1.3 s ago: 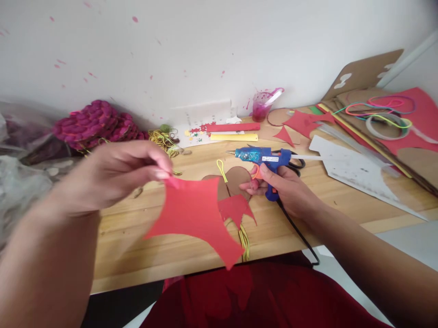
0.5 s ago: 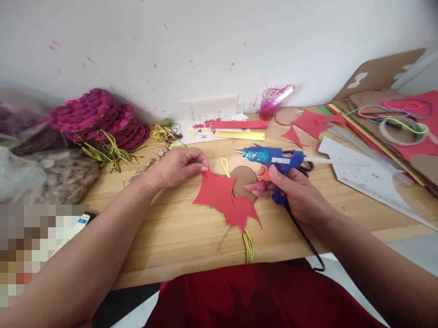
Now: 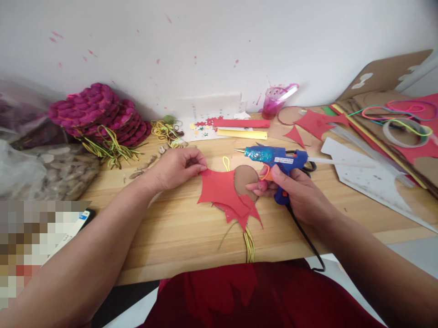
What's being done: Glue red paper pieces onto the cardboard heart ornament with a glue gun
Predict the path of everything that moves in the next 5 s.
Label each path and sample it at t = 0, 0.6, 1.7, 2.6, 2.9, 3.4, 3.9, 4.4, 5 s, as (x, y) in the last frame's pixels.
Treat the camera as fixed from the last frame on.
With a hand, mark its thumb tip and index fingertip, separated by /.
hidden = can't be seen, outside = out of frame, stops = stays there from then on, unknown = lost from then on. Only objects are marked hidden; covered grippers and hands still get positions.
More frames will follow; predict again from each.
left hand: (205, 169)/(202, 170) (204, 171)/(201, 171) (204, 208)/(212, 201) (200, 201)/(202, 203) (200, 202)/(206, 202) (197, 201)/(203, 201) (196, 197)/(207, 195) (196, 196)/(208, 195) (192, 199)/(198, 199)

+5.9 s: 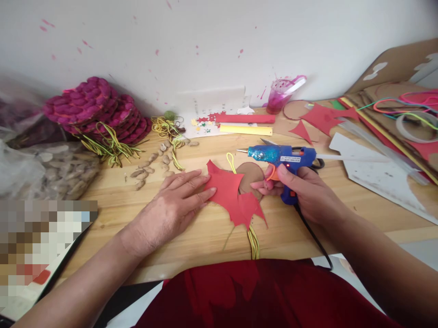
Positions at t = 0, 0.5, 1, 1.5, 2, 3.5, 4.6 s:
blue hot glue gun: (287, 159) (288, 159) (289, 159) (288, 161) (291, 163) (292, 166) (303, 171)
left hand: (199, 202)/(214, 192) (216, 200)/(224, 183) (217, 200)/(223, 179) (213, 219)/(230, 195) (221, 245)/(234, 205) (222, 207)/(224, 185) (224, 185)/(218, 195)
right hand: (277, 167)/(271, 177) (276, 167)/(269, 174) (276, 167)/(270, 176) (277, 169)/(270, 175) (279, 170)/(270, 174) (278, 173)/(271, 177) (289, 182)/(280, 188)

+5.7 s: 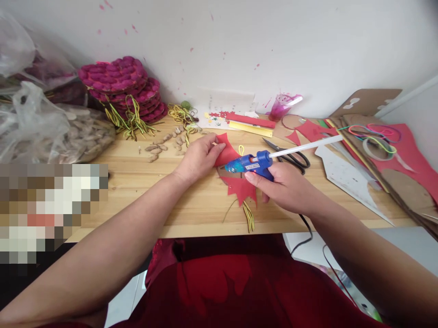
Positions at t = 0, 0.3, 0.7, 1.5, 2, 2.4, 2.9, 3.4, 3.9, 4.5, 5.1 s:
blue hot glue gun: (253, 164) (251, 162) (251, 164) (251, 164) (253, 164) (253, 164) (257, 164) (259, 167) (265, 175) (268, 178) (275, 184)
large star-shaped red paper piece: (226, 152) (225, 152) (226, 152) (225, 153) (227, 154) (226, 155) (226, 155) (229, 158) (234, 164) (233, 163) (231, 167)
left hand: (223, 145)/(217, 153) (221, 144)/(216, 152) (221, 144)/(217, 152) (221, 145)/(214, 153) (222, 147)/(219, 154) (222, 147)/(221, 153) (220, 147)/(218, 152) (226, 151)/(225, 154) (228, 160)/(227, 165) (232, 171)/(234, 175) (231, 189)/(236, 187)
right hand: (246, 174)/(261, 188) (245, 172)/(259, 186) (244, 173)/(260, 187) (243, 175)/(263, 188) (245, 174)/(262, 187) (245, 174)/(262, 187) (247, 173)/(259, 187) (252, 177)/(268, 191) (258, 185)/(279, 202) (261, 189)/(279, 201) (268, 196)/(276, 207)

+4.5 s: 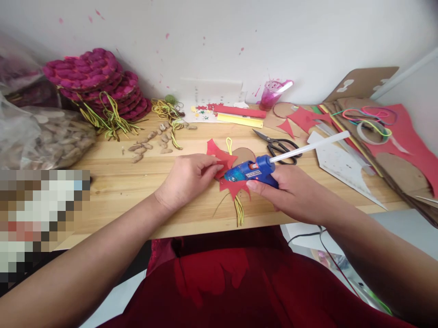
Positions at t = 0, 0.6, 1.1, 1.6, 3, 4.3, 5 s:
blue hot glue gun: (255, 171) (263, 177) (278, 177) (285, 157) (259, 125) (245, 130) (236, 141)
left hand: (219, 166)/(223, 170) (220, 185)/(225, 182) (218, 188)/(227, 186) (210, 196)/(228, 184) (225, 177)/(219, 175) (220, 181)/(228, 166) (222, 176)/(227, 171)
right hand: (247, 183)/(268, 194) (255, 190)/(265, 200) (269, 188)/(285, 206) (276, 155)/(269, 178) (253, 123)/(244, 131) (235, 138)/(240, 149) (232, 148)/(246, 156)

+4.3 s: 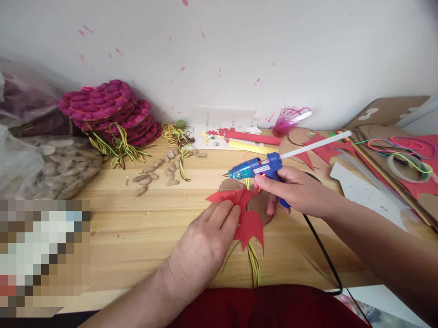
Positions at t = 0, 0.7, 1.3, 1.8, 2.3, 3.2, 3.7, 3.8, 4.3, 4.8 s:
blue hot glue gun: (262, 168) (252, 181) (252, 181) (252, 176) (254, 174) (257, 172) (261, 173) (262, 173) (268, 174) (261, 180)
right hand: (252, 178)/(255, 187) (247, 191)/(263, 199) (247, 190)/(265, 199) (247, 186)/(269, 194) (248, 184)/(269, 193) (252, 182)/(273, 192) (256, 182)/(274, 191) (258, 182)/(276, 192) (263, 183)/(281, 192) (257, 188)/(274, 197)

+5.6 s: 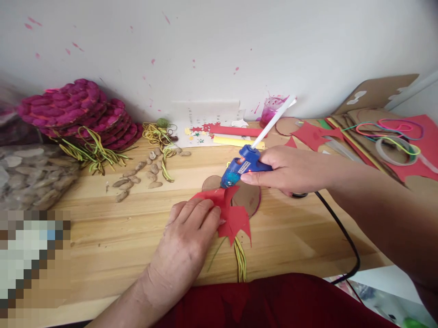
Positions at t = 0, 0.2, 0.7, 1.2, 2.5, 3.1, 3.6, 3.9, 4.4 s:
blue hot glue gun: (244, 164) (247, 163) (260, 161) (278, 174) (278, 177) (275, 176) (274, 173) (277, 173) (273, 167)
large star-shaped red paper piece: (216, 199) (217, 197) (222, 194) (222, 193) (224, 195) (218, 202) stops
left hand: (218, 222)/(222, 215) (215, 223)/(223, 210) (219, 211)/(217, 188) (215, 209)/(219, 180) (221, 200)/(216, 174) (166, 260)/(168, 267) (173, 281)/(180, 268) unknown
right hand: (240, 178)/(262, 182) (242, 175)/(268, 180) (250, 170)/(263, 183) (276, 167)/(271, 188) (272, 167)/(265, 183) (273, 166)/(264, 179) (273, 166)/(264, 182) (274, 167)/(264, 181) (267, 164)/(259, 172)

